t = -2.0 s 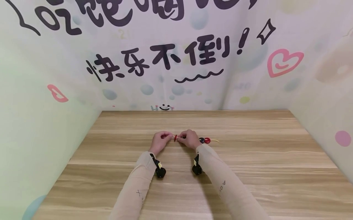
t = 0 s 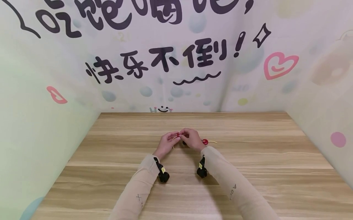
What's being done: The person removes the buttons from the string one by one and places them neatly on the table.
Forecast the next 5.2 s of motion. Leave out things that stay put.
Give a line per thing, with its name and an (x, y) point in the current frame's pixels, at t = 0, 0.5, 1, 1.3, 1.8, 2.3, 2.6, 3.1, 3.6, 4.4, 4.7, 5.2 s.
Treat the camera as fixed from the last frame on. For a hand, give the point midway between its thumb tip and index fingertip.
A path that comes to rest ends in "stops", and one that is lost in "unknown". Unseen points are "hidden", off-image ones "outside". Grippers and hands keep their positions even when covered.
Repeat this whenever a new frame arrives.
red button: (178, 135) (174, 135) (168, 135) (165, 134) (159, 136) (158, 139) stops
left hand: (178, 135) (175, 135) (169, 135) (166, 134) (161, 137) (160, 138) (160, 138) (169, 135) (182, 139) (178, 137) (182, 137) (182, 137)
right hand: (178, 135) (180, 136) (183, 138) (183, 139) (183, 139) (183, 139) (183, 139) (181, 138) (181, 138) (184, 137) stops

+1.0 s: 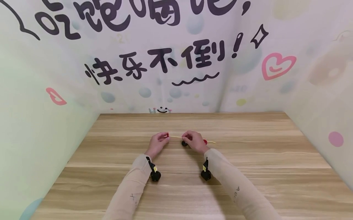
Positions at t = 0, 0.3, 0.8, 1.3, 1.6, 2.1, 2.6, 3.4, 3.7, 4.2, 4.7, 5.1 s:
red button: (167, 135) (164, 134) (158, 137) (157, 139) stops
left hand: (168, 136) (165, 135) (160, 137) (159, 139) (159, 139) (168, 135) (181, 140) (177, 138) (181, 138) stops

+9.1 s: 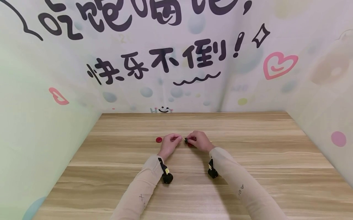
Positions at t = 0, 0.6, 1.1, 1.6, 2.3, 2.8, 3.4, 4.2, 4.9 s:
black button: (186, 141) (186, 138) (185, 138) (179, 136) (167, 133) (160, 133) (153, 135) (152, 140) (153, 140)
left hand: (181, 137) (184, 138) (185, 137) (180, 137) (168, 134) (161, 133) (154, 135) (152, 140) (156, 136)

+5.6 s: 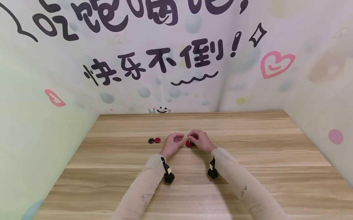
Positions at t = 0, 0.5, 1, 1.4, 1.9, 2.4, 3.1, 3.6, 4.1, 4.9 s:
red button: (188, 144) (188, 144) (188, 144) (188, 144) (188, 144) (188, 141) (190, 140) (190, 140) (189, 137) (189, 136)
right hand: (187, 137) (186, 138) (186, 139) (187, 138) (188, 139) (187, 142) (189, 145) (189, 142) (189, 138) (189, 137)

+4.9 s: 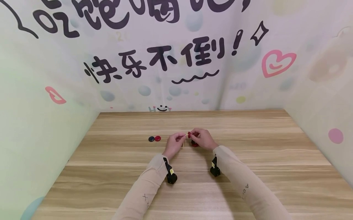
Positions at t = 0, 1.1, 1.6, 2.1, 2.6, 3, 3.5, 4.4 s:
red button: (189, 135) (184, 135) (175, 132) (164, 130) (159, 130) (154, 131) (146, 134) (145, 139)
yellow string: (186, 135) (188, 135) (185, 135) (182, 135) (180, 135) (180, 135) (180, 139) (180, 139)
left hand: (186, 136) (185, 135) (176, 132) (165, 131) (160, 131) (155, 131) (147, 134) (146, 139)

